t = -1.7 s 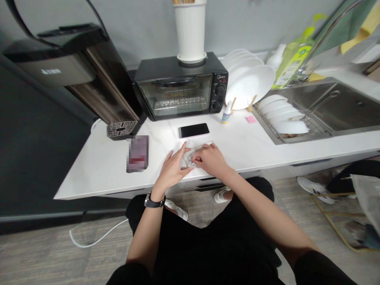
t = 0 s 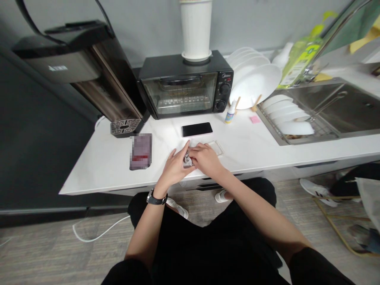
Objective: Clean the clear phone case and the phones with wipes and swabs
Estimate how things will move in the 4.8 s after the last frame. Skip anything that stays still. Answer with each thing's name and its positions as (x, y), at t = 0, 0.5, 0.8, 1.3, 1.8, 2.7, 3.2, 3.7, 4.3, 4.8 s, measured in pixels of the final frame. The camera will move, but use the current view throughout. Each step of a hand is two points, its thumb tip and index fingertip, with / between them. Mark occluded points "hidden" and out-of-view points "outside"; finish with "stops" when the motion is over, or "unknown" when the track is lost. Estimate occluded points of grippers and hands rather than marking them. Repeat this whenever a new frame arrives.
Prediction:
crumpled grey-white wipe: (188, 158) (212, 145) (189, 156) (211, 147) (191, 156) (191, 155) (201, 145) (201, 153) (187, 156) (210, 143)
right hand: (193, 158)/(193, 159) (220, 146)/(219, 148) (196, 154)/(196, 156) (221, 147)/(220, 149) (198, 161)/(199, 163) (201, 160)/(202, 162) (208, 147)/(207, 150) (212, 153)/(213, 156) (191, 157)/(191, 158) (214, 146)/(214, 148)

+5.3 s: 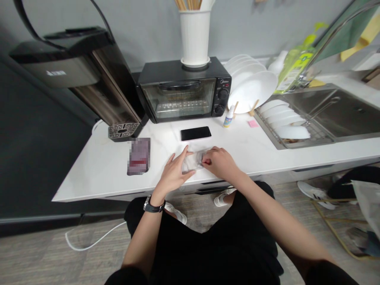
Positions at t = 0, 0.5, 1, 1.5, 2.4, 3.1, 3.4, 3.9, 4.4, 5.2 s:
clear phone case: (199, 158) (201, 156) (200, 156) (200, 156) (200, 157) (203, 152) (206, 154) (202, 154) stops
crumpled grey-white wipe: (201, 158) (189, 157) (210, 150) (190, 161) (210, 145) (237, 142) (230, 143) (182, 159) (215, 143) (208, 155)
left hand: (195, 171)/(191, 147) (194, 170)/(189, 146) (194, 170)/(191, 147) (195, 170)/(190, 147) (196, 171)/(188, 146) (194, 161)/(195, 153) (194, 164)/(197, 160) (190, 166)/(193, 169) (194, 165)/(200, 160) (193, 166)/(199, 162)
right hand: (207, 162)/(208, 165) (195, 159)/(195, 161) (216, 152)/(216, 155) (198, 165)/(197, 166) (219, 151)/(214, 150) (246, 145)/(239, 145) (239, 149)/(233, 143) (197, 169)/(186, 161) (227, 150)/(220, 142) (220, 159)/(213, 152)

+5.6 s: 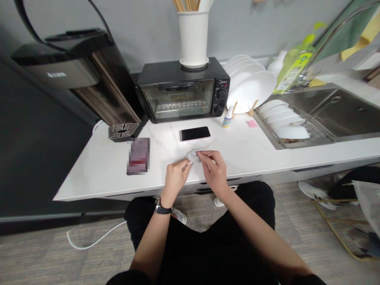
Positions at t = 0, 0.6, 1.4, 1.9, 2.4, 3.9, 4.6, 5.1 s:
crumpled grey-white wipe: (194, 156) (210, 146) (195, 160) (200, 151) (192, 161) (208, 149) (208, 150) (183, 163)
right hand: (205, 163)/(200, 154) (220, 150)/(214, 145) (209, 163)/(200, 158) (210, 156)/(204, 147) (207, 166)/(199, 158) (217, 156)/(211, 146) (220, 156)/(212, 148) (199, 169)/(190, 159)

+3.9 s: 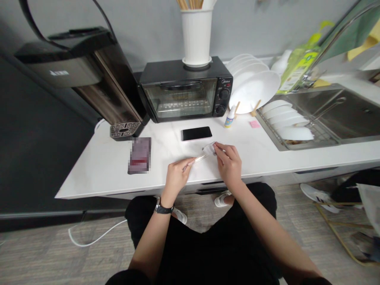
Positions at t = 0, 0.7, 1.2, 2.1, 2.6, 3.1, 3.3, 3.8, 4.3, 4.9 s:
crumpled grey-white wipe: (210, 150) (210, 150) (184, 163) (199, 156) (209, 156) (190, 159) (184, 167) (215, 148) (186, 167) (203, 150)
right hand: (219, 156)/(213, 146) (222, 156)/(214, 148) (200, 169)/(192, 160) (209, 163)/(201, 153) (220, 161)/(212, 153) (201, 164)/(193, 154) (197, 174)/(188, 165) (225, 152)/(218, 141) (199, 173)/(190, 162) (212, 157)/(206, 145)

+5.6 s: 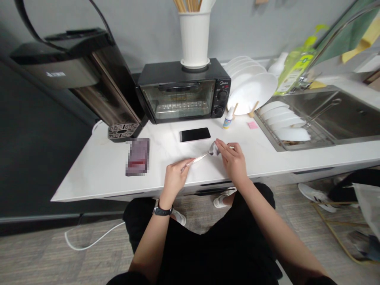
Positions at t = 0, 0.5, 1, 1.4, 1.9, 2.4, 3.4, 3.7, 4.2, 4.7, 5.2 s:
crumpled grey-white wipe: (214, 149) (184, 169) (212, 148) (183, 169) (213, 147) (186, 169) (188, 172) (213, 150) (183, 165) (212, 150) (189, 166)
left hand: (190, 166)/(197, 161) (187, 168)/(192, 167) (190, 166)/(197, 161) (187, 168)/(193, 165) (190, 165)/(196, 161) (187, 168)/(194, 168) (189, 168)/(198, 164) (191, 166)/(198, 161) (185, 168)/(190, 171) (192, 166)/(199, 162) (188, 168)/(193, 170)
right hand: (225, 155)/(217, 142) (198, 175)/(187, 164) (223, 155)/(216, 142) (196, 175)/(186, 163) (224, 154)/(218, 140) (202, 174)/(191, 163) (202, 176)/(191, 165) (225, 158)/(217, 143) (197, 171)/(187, 158) (225, 157)/(217, 141) (205, 169)/(194, 156)

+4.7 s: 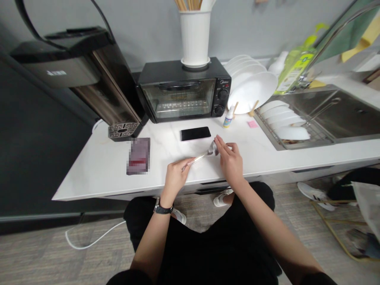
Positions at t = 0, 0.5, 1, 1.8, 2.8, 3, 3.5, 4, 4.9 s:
clear phone case: (201, 155) (203, 154) (203, 153) (203, 149) (203, 149) (205, 148) (208, 150) (205, 149) (208, 150)
crumpled grey-white wipe: (213, 148) (190, 164) (208, 151) (230, 144) (211, 150) (200, 154) (210, 149) (198, 158) (209, 150)
left hand: (193, 164)/(199, 160) (188, 166)/(194, 168) (192, 165)/(196, 161) (191, 164)/(192, 156) (209, 157)/(211, 152) (205, 156)/(210, 157) (209, 156)/(213, 151) (204, 156)/(211, 146) (207, 156)/(213, 152)
right hand: (226, 155)/(217, 140) (206, 167)/(195, 154) (219, 159)/(210, 143) (243, 149)/(238, 140) (222, 157)/(213, 145) (214, 166)/(205, 152) (223, 157)/(216, 143) (214, 164)/(204, 153) (222, 157)/(217, 142)

